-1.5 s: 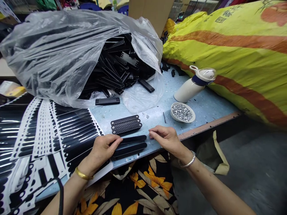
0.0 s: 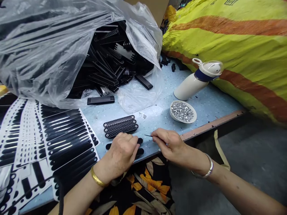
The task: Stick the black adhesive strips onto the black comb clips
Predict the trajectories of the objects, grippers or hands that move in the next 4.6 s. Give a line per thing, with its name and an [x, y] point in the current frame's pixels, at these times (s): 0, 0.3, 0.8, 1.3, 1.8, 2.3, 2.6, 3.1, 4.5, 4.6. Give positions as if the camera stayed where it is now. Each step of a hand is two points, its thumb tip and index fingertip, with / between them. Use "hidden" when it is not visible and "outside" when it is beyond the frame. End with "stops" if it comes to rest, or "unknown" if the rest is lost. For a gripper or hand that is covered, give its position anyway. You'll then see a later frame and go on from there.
thin black pick tool: [150, 136] [146, 138] [143, 139] [143, 138] [143, 138] [143, 139] hidden hidden hidden hidden
left hand: [137, 144]/[138, 147] [136, 143]/[138, 147] [136, 143]/[136, 148] [135, 142]/[135, 151] [137, 143]/[135, 150] [136, 144]/[135, 150] [135, 142]/[134, 152] [137, 144]/[139, 144] [134, 142]/[134, 150] [132, 142]/[133, 150]
right hand: [156, 136]/[150, 138] [150, 137]/[146, 141] [150, 137]/[148, 147] [148, 144]/[145, 149] [146, 136]/[145, 141] [149, 136]/[150, 146] [145, 145]/[144, 149] [146, 139]/[145, 141] [145, 145]/[144, 149] [143, 145]/[142, 148]

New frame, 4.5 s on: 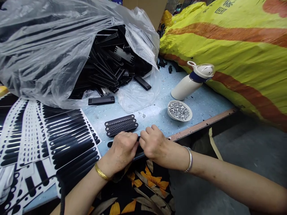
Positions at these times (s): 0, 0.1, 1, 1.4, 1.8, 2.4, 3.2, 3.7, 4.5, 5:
thin black pick tool: hidden hidden [146, 132] [156, 121] stops
black adhesive strip: [126, 142] [126, 142] [127, 142] [127, 141] [128, 143] [123, 141] [120, 147] [125, 151] [129, 144] [130, 143]
left hand: [135, 140]/[135, 147] [134, 139]/[134, 148] [137, 141]/[140, 141] [137, 141]/[139, 141] [126, 140]/[131, 136] [109, 147]/[112, 139] [110, 147]/[113, 146] [109, 148]/[114, 143] [112, 143]/[109, 146] [113, 143]/[110, 145]
right hand: [145, 143]/[144, 146] [144, 143]/[142, 145] [146, 131]/[145, 135] [150, 130]/[149, 132] [141, 137]/[143, 142] [135, 137]/[142, 141] [129, 150]/[136, 162] [137, 155]/[146, 169] [145, 145]/[151, 152] [147, 145]/[152, 151]

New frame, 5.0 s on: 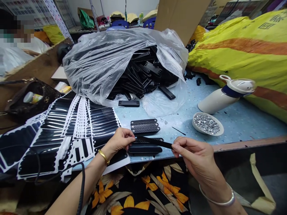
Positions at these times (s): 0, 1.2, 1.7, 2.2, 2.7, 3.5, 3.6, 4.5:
black adhesive strip: [154, 142] [157, 143] [157, 144] [155, 146] [148, 143] [148, 140] [146, 139] [141, 140]
left hand: [136, 140]/[134, 141] [135, 139]/[132, 143] [138, 140]/[132, 140] [136, 135]/[134, 142] [136, 144]/[131, 148] [129, 143]/[131, 138] [130, 143]/[133, 138] [131, 141]/[134, 139]
right hand: [171, 144]/[175, 151] [174, 147]/[177, 154] [173, 148]/[177, 154] [175, 151]/[177, 157] [166, 143]/[160, 140] [155, 141]/[151, 139] [154, 141]/[149, 138] [149, 139]/[146, 140]

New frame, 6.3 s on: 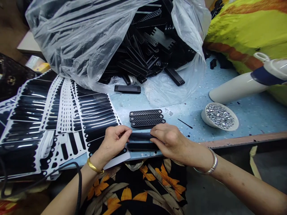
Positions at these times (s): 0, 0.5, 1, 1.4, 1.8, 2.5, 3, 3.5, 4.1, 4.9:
black adhesive strip: [143, 136] [143, 135] [143, 136] [143, 136] [144, 136] [146, 137] [145, 136] [146, 136] [146, 136] [150, 137]
left hand: [130, 131]/[133, 137] [131, 130]/[133, 138] [133, 130]/[133, 138] [133, 131]/[134, 137] [133, 130]/[133, 137] [135, 133]/[136, 137] [135, 133]/[138, 132] [136, 134]/[139, 133] stops
right hand: [153, 136]/[152, 142] [154, 136]/[153, 142] [154, 136]/[154, 144] [153, 136]/[153, 142] [152, 138]/[152, 140] [153, 138]/[149, 137] [155, 139]/[149, 139] [154, 141]/[148, 136] [155, 139]/[149, 134] [168, 136]/[162, 131]

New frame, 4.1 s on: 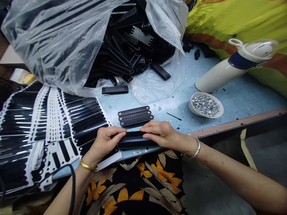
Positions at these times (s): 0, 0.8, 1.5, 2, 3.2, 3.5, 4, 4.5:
black adhesive strip: [135, 134] [138, 134] [140, 135] [145, 134] [143, 134] [144, 133] [141, 134] [142, 132]
black comb clip: [135, 136] [138, 135] [140, 137] [145, 135] [143, 136] [144, 135] [141, 136] [141, 134]
left hand: [124, 133]/[128, 132] [125, 133]/[128, 133] [130, 138]/[133, 135] [138, 137]/[145, 134] [139, 135]/[146, 134] [139, 135]/[147, 133] [138, 135]/[144, 136] [136, 134]/[146, 128]
right hand: [143, 135]/[137, 131] [154, 131]/[149, 127] [156, 136]/[151, 132] [159, 136]/[155, 131] [151, 135]/[143, 134] [150, 135]/[144, 136] [150, 134]/[140, 134] [161, 130]/[161, 132]

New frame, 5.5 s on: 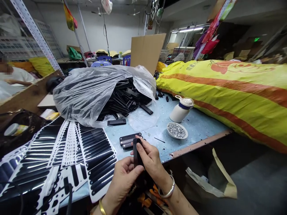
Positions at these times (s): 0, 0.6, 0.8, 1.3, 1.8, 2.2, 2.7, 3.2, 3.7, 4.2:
black adhesive strip: [137, 155] [135, 157] [135, 158] [133, 163] [132, 161] [129, 167] [132, 161] [133, 156] [135, 154] [131, 151]
black comb clip: [137, 155] [135, 157] [135, 158] [133, 163] [132, 161] [129, 167] [132, 162] [133, 158] [135, 154] [131, 152]
black comb clip: [138, 164] [138, 164] [138, 164] [138, 164] [138, 164] [138, 164] [138, 164] [133, 164] [135, 160] [132, 157]
left hand: [142, 164]/[142, 164] [143, 166]/[143, 164] [147, 169]/[144, 169] [137, 162]/[139, 165] [138, 167]/[138, 171] [128, 166]/[135, 169] [131, 163]/[135, 159] [124, 153]/[128, 155] [123, 164]/[126, 158] [102, 175]/[102, 169]
right hand: [136, 143]/[133, 137] [136, 141]/[129, 145] [133, 141]/[131, 149] [137, 143]/[131, 147] [132, 152]/[137, 166] [142, 143]/[139, 140] [137, 151]/[134, 145] [140, 152]/[140, 153] [147, 159]/[144, 151] [150, 163]/[148, 164]

